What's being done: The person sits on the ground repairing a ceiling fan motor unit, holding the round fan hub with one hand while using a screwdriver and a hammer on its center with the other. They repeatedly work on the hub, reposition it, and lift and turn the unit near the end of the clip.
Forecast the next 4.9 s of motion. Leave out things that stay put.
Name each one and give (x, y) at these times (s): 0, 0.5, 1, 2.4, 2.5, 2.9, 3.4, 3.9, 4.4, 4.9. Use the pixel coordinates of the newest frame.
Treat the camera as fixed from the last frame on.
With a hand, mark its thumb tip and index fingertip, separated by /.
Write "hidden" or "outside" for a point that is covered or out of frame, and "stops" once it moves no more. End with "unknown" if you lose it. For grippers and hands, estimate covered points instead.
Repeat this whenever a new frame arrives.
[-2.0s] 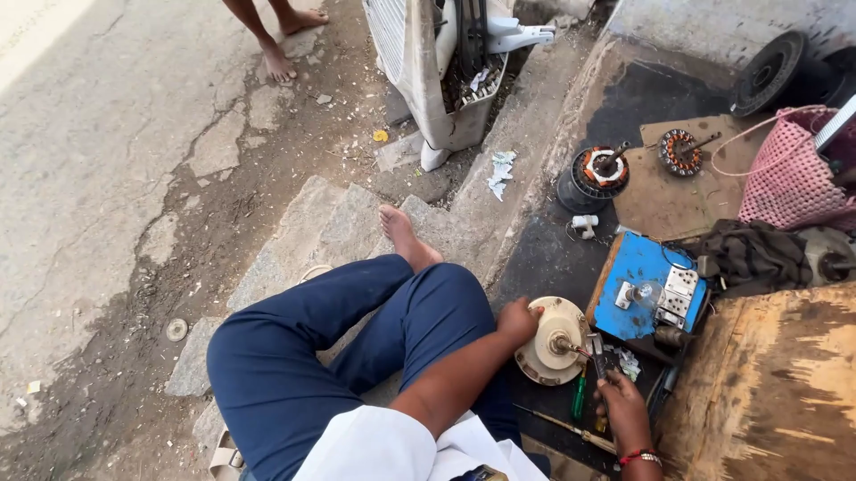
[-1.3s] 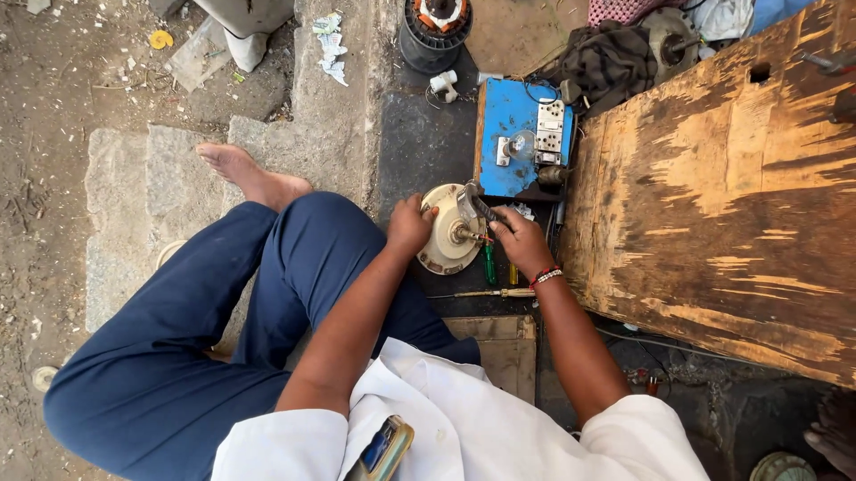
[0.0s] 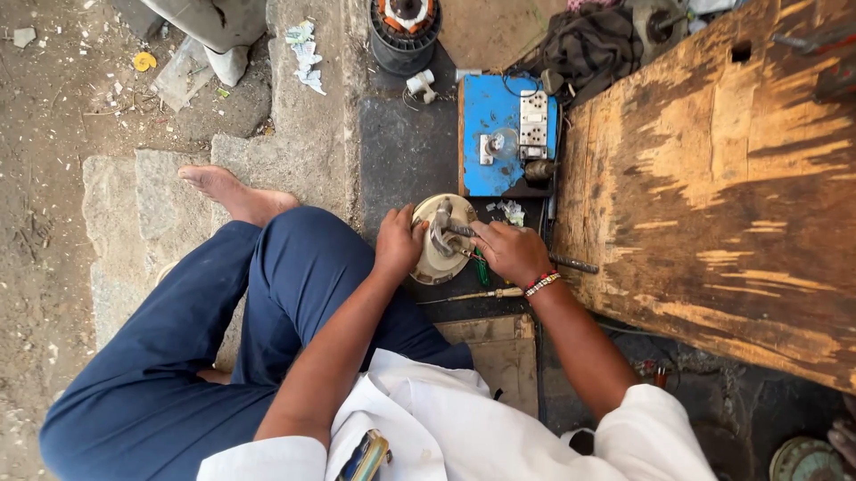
metal claw hammer: (464, 231) (464, 232) (491, 226) (475, 220) (493, 217) (489, 215) (491, 220) (485, 223) (516, 275) (515, 359)
right hand: (472, 244)/(472, 226) (474, 242)/(475, 224) (487, 237)/(488, 240) (479, 226)/(479, 239) (489, 225)/(484, 237) (483, 225)/(480, 235) (484, 232)/(485, 242) (480, 236)/(483, 239) (514, 286)/(513, 303) (508, 366)/(510, 382)

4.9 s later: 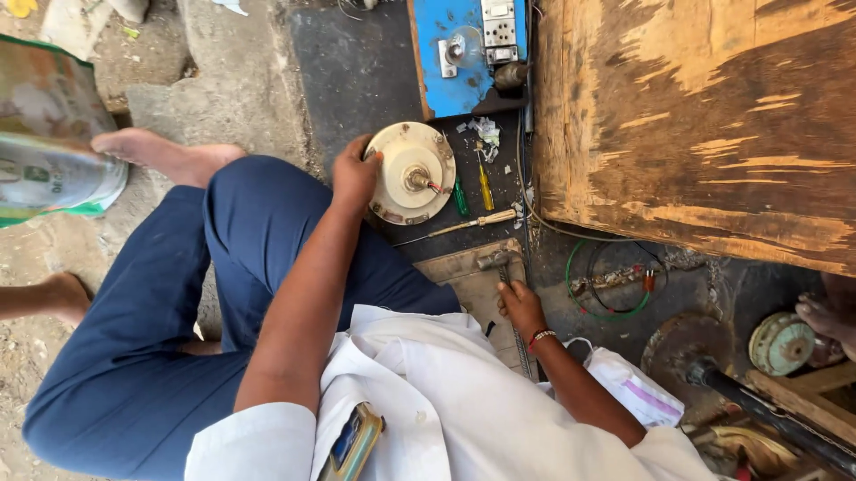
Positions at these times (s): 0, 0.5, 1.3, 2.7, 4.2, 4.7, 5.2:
green-handled screwdriver with yellow collar: (457, 191) (457, 191) (457, 191) (483, 202) (476, 188) (479, 190) (483, 195)
left hand: (380, 155)/(373, 135) (368, 142)/(371, 135) (378, 157)/(367, 149) (380, 154)/(368, 151) (402, 142)/(384, 152) stops
right hand: (498, 284)/(502, 299) (497, 287)/(509, 297) (464, 212)/(479, 198) (498, 216)/(494, 198) (487, 203)/(496, 197) (489, 200)/(500, 191) (494, 197)/(500, 207)

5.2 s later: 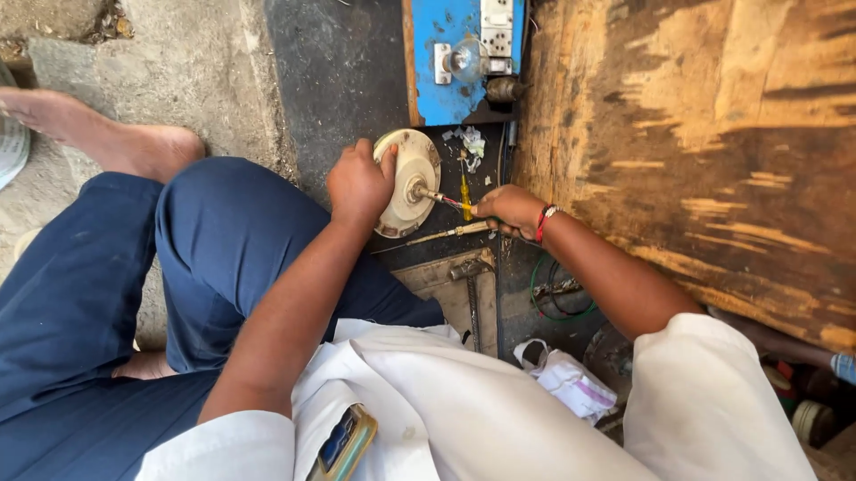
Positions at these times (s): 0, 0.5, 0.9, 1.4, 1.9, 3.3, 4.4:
left hand: (392, 148)/(370, 155) (392, 150)/(373, 161) (378, 140)/(358, 151) (372, 141)/(351, 148) (370, 143)/(348, 149) (366, 144)/(347, 154) (379, 142)/(354, 156)
right hand: (474, 209)/(478, 219) (469, 217)/(478, 212) (474, 208)/(468, 195) (472, 213)/(483, 198) (468, 208)/(471, 218) (467, 205)/(470, 216) (465, 204)/(465, 213)

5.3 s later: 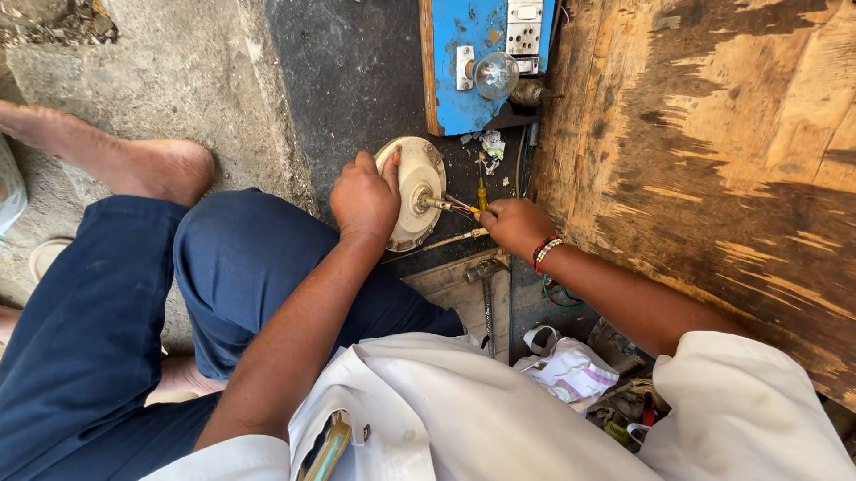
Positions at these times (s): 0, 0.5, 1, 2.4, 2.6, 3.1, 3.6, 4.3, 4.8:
green-handled screwdriver with yellow collar: (475, 210) (476, 207) (464, 196) (470, 199) (465, 202) (468, 202) (471, 203) (476, 174) (456, 165)
left hand: (395, 156)/(372, 172) (397, 154)/(373, 167) (389, 143)/(366, 157) (380, 145)/(356, 156) (380, 145)/(355, 156) (378, 144)/(353, 153) (379, 144)/(353, 156) (390, 147)/(365, 153) (383, 140)/(371, 143)
right hand: (478, 216)/(493, 226) (481, 218)/(503, 217) (475, 214)/(480, 201) (488, 207)/(490, 198) (485, 212)/(483, 200) (486, 211)/(485, 201) (480, 214)/(492, 196) (487, 187)/(489, 172) (469, 181)/(471, 157)

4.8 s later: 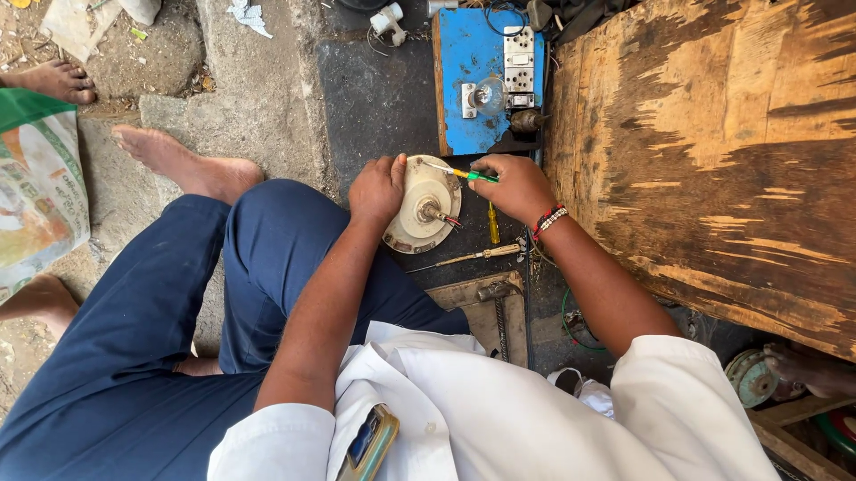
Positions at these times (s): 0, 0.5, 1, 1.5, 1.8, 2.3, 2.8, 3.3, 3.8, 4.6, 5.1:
cream round ceiling fan motor: (423, 204) (424, 204) (424, 205) (425, 206) (428, 207) (434, 220) (434, 213) (429, 209) stops
green-handled screwdriver with yellow collar: (461, 174) (458, 169) (457, 166) (447, 161) (452, 162) (452, 169) (444, 169) (443, 168) (466, 167) (463, 168) (450, 164)
left hand: (401, 157)/(393, 165) (405, 158)/(395, 167) (410, 160)/(397, 168) (412, 161)/(401, 165) (417, 166)/(407, 170) (426, 179)/(413, 182) (423, 181)/(401, 172) (453, 220)/(407, 179) (450, 222)/(441, 185) (446, 216)/(446, 186) (447, 214)/(447, 185)
right hand: (473, 186)/(476, 169) (469, 180)/(474, 168) (469, 168)/(477, 171) (457, 161)/(465, 168) (458, 161)/(463, 169) (455, 170)/(466, 173) (447, 170)/(457, 174) (445, 169)/(453, 176) (473, 165)/(485, 175) (469, 166)/(475, 175) (471, 171)/(474, 167)

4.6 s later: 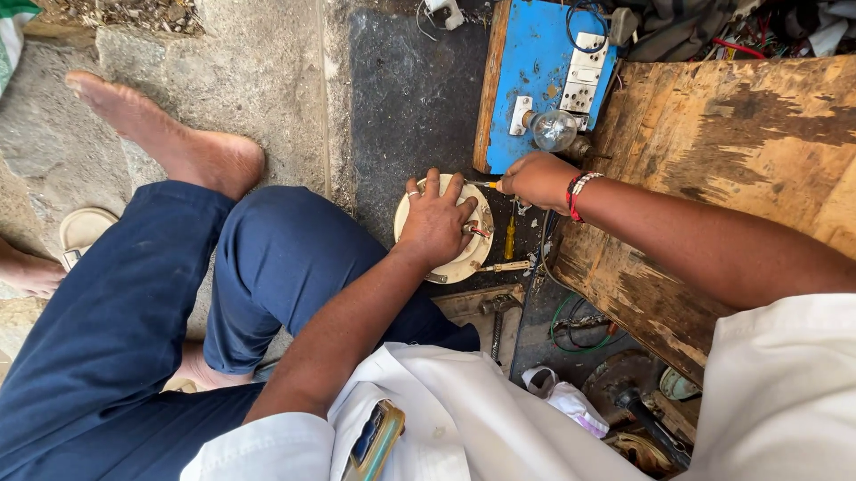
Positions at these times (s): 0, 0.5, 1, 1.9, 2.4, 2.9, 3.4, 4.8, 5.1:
green-handled screwdriver with yellow collar: (494, 184) (483, 184) (486, 196) (490, 194) (487, 189) (482, 190) (477, 191) (493, 249) (497, 224)
left hand: (468, 236)/(471, 200) (469, 234)/(472, 200) (465, 233)/(471, 201) (465, 232)/(470, 201) (466, 231)/(469, 201) (466, 232)/(470, 200) (465, 233)/(470, 200) (413, 193)/(408, 160) (406, 196)/(375, 176)
right hand: (500, 186)/(505, 194) (506, 198)/(509, 192) (496, 214)/(505, 198) (509, 202)/(511, 195) (509, 196)/(516, 190) (500, 198)/(506, 183) (501, 196)/(502, 184) (477, 253)/(476, 240) (480, 231)/(484, 204)

